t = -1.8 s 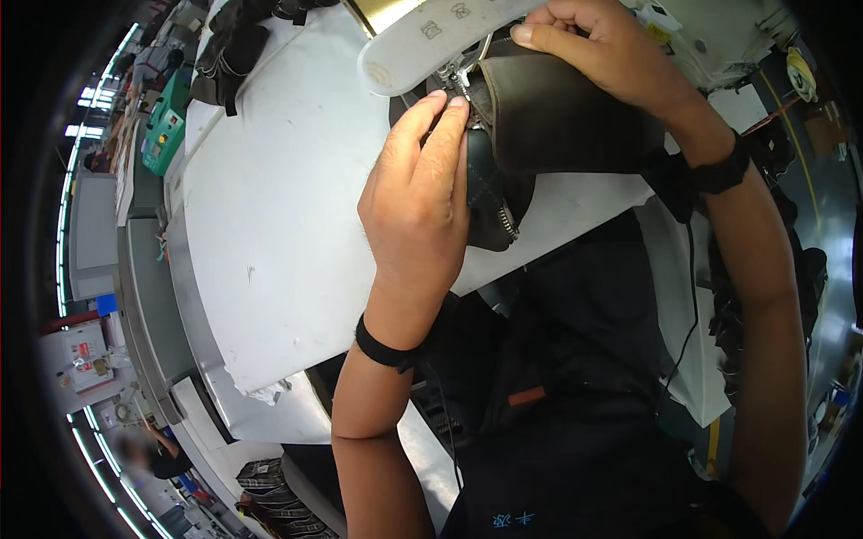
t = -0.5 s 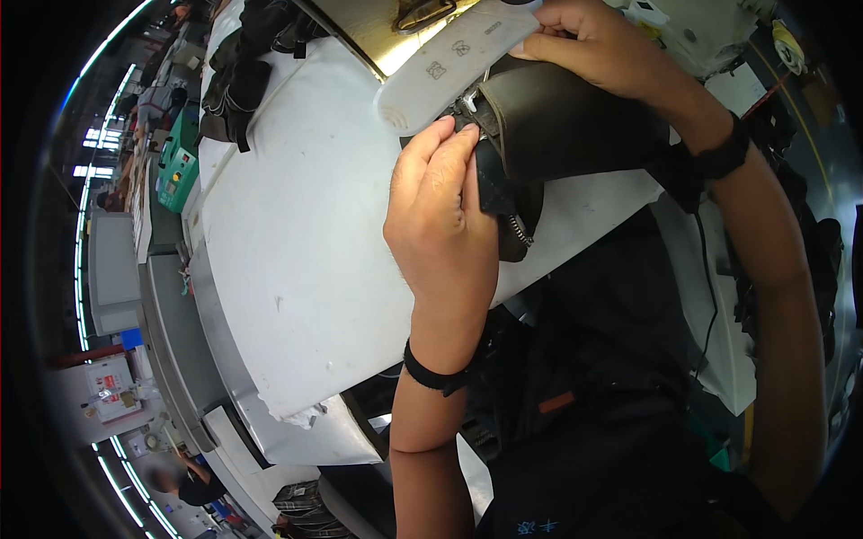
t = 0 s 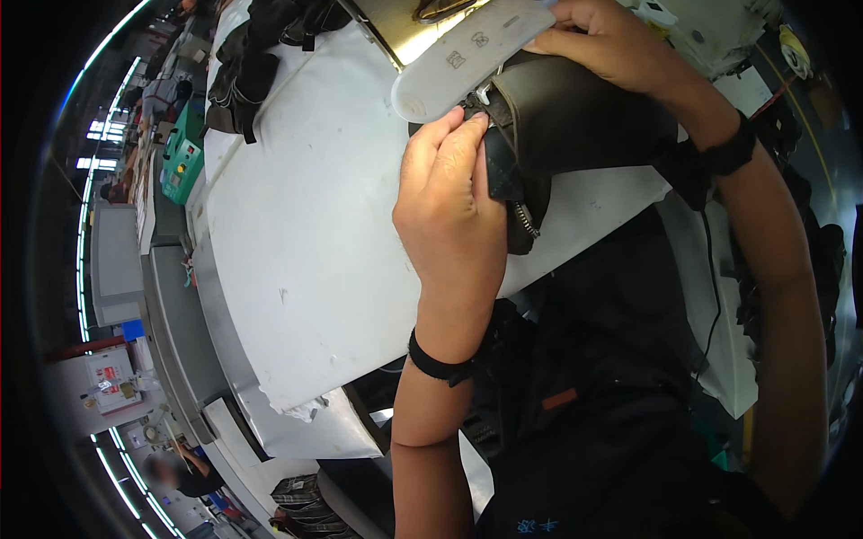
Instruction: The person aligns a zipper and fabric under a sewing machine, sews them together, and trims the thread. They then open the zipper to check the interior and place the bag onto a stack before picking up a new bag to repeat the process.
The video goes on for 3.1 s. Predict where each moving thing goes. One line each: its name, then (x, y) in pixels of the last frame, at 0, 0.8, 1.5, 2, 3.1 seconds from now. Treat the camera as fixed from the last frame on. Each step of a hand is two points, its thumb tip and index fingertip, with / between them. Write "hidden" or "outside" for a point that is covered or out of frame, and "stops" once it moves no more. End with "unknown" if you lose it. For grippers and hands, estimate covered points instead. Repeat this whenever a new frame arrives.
dark olive zippered bag with plaid lining: (560, 131) (562, 125) (563, 126) (524, 178) (541, 202)
left hand: (478, 142)/(478, 117) (474, 143)/(474, 113) (479, 133)/(478, 106) (395, 153)/(394, 136) (440, 112)/(435, 113)
right hand: (528, 45)/(552, 56) (529, 41)/(549, 56) (533, 42)/(540, 50) (562, 132)/(573, 139) (508, 116)/(555, 147)

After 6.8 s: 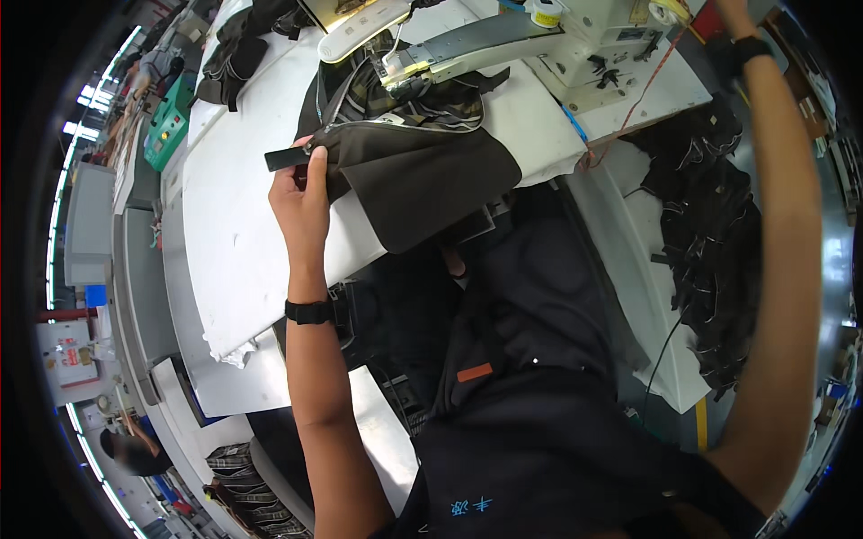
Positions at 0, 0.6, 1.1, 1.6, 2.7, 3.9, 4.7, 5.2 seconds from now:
dark olive zippered bag with plaid lining: (402, 151) (382, 161) (374, 176) (372, 177) (367, 173) (379, 161) (346, 444) (390, 395)
blue thread snips: (574, 124) (574, 124) (588, 121) (602, 118) (487, 147) (579, 135) (576, 127) (576, 127)
left hand: (316, 156)/(309, 144) (328, 204)/(316, 195) (340, 202)/(320, 195) (340, 203)/(323, 197) (341, 205)/(324, 197) (327, 198)/(320, 195) (135, 364)/(151, 331) (295, 304)/(325, 302)

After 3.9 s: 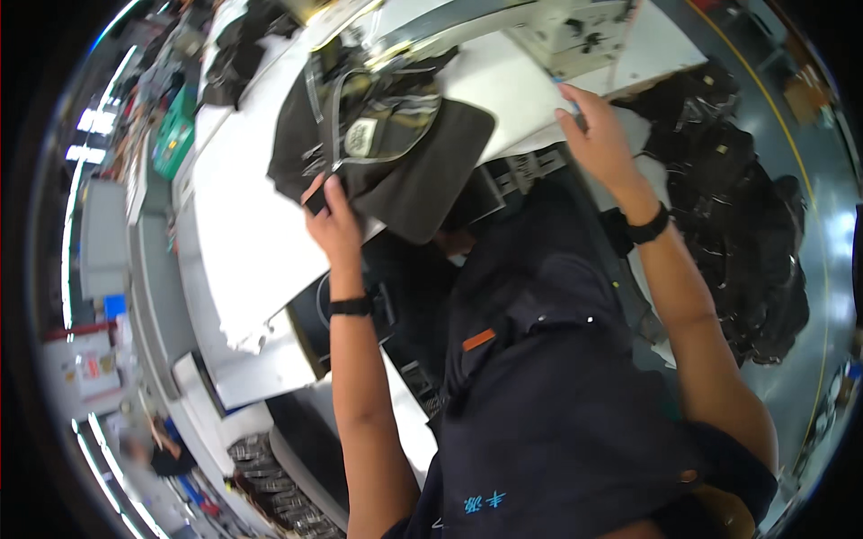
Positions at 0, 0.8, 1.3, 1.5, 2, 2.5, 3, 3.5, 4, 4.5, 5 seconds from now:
dark olive zippered bag with plaid lining: (378, 141) (337, 396) (389, 355) (382, 333) (385, 313) (398, 317) (399, 319) (394, 318) (398, 311) (405, 303) (406, 300)
left hand: (330, 180)/(324, 178) (145, 323)/(161, 294) (298, 272)/(327, 271) (264, 262)/(295, 259) (284, 263)/(312, 262) (312, 262)/(325, 264) (307, 254)/(328, 255) (302, 254)/(327, 254) (294, 261)/(311, 258) (290, 266)/(307, 263) (291, 269)/(310, 265)
right hand: (559, 115)/(561, 89) (385, 389)/(396, 367) (429, 363)/(441, 353) (421, 333)/(431, 323) (415, 319)/(415, 311) (425, 318)/(436, 315) (432, 321)/(451, 321) (447, 322)/(443, 311) (493, 292)/(483, 279) (499, 269)/(488, 232) (503, 268)/(499, 243)

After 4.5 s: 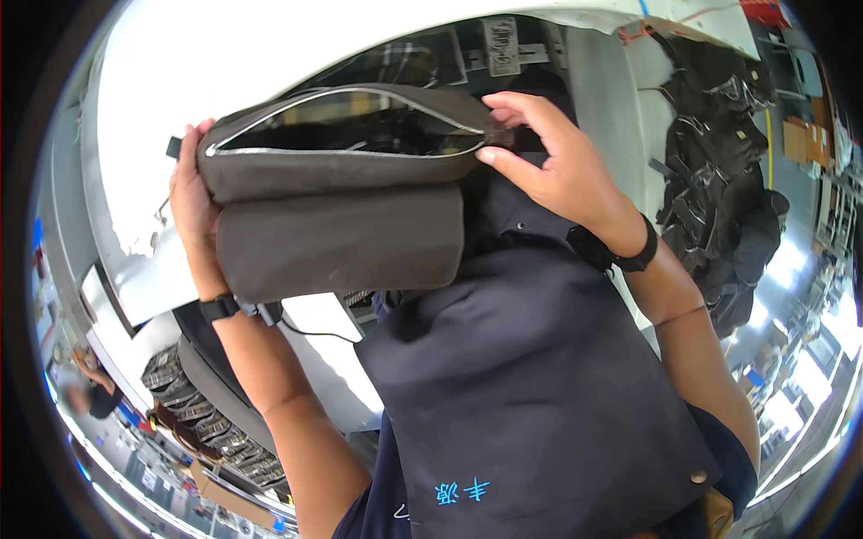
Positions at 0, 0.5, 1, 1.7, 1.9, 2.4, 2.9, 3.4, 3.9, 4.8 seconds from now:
dark olive zippered bag with plaid lining: (344, 182) (345, 178) (356, 156) (354, 154) (362, 157) (370, 157) (364, 156) (358, 164) (363, 151) (361, 145)
left hand: (190, 130)/(213, 124) (189, 134)/(216, 125) (225, 130)/(238, 135) (221, 141)/(237, 140) (219, 140)/(172, 133) (295, 112)/(289, 110) (250, 102)/(247, 113) (285, 140)/(286, 193) (267, 160)/(294, 175) (268, 174)/(292, 176)
right hand: (492, 156)/(491, 103) (496, 156)/(496, 122) (505, 126)/(505, 102) (437, 88)/(435, 77) (438, 92)/(431, 96) (441, 96)/(430, 106) (448, 93)/(440, 102) (434, 197)/(405, 176) (457, 190)/(431, 181) (465, 154)/(466, 146)

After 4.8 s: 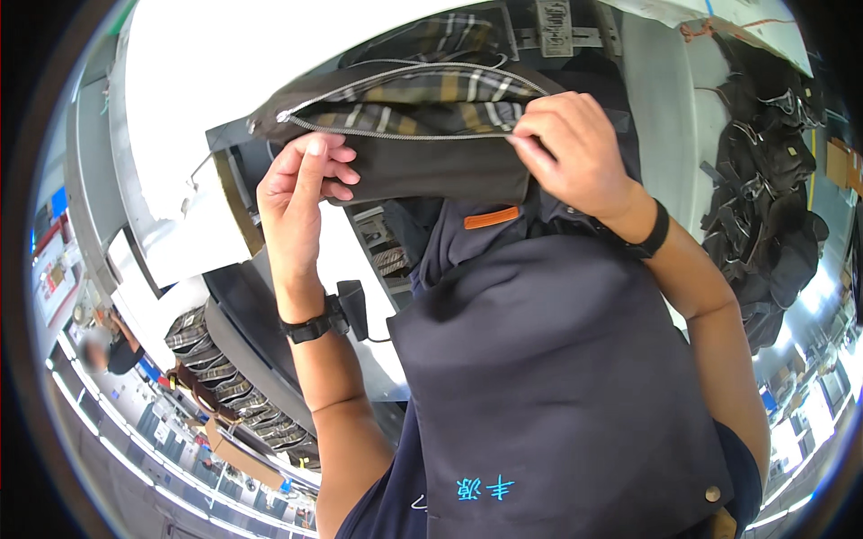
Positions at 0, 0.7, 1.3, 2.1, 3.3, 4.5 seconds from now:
dark olive zippered bag with plaid lining: (411, 119) (410, 124) (425, 132) (415, 139) (319, 167) (342, 15)
left hand: (309, 143)/(335, 146) (261, 82)/(286, 116) (274, 85)/(286, 147) (290, 97)/(328, 123) (158, 249)/(124, 228) (424, 159)/(398, 84)
right hand: (521, 136)/(524, 129) (532, 133)/(533, 129) (538, 130)/(545, 85) (489, 149)/(476, 125) (527, 106)/(526, 48) (464, 75)/(433, 35)

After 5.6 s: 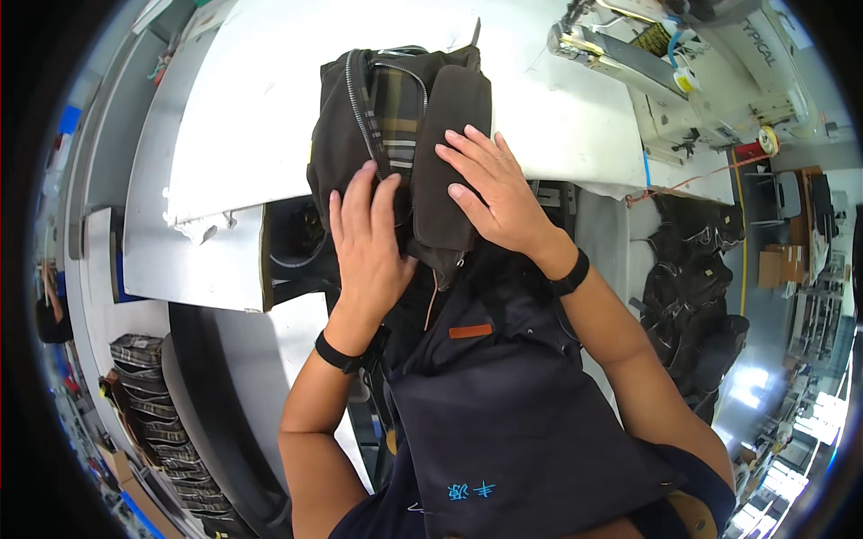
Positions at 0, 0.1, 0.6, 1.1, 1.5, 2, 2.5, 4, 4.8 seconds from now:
dark olive zippered bag with plaid lining: (402, 151) (400, 150) (316, 108) (321, 104) (361, 48) outside outside hidden hidden
left hand: (400, 245)/(402, 180) (412, 245)/(416, 185) (259, 160)/(265, 140) (213, 134)/(250, 127) (275, 42)/(281, 37) unknown
right hand: (453, 191)/(444, 151) (454, 187)/(442, 151) (564, 118)/(558, 115) (564, 133)/(561, 132) (558, 138)/(560, 139) (551, 148)/(555, 143) (547, 143)/(553, 140) (553, 131)/(560, 131) (559, 136)/(563, 133)

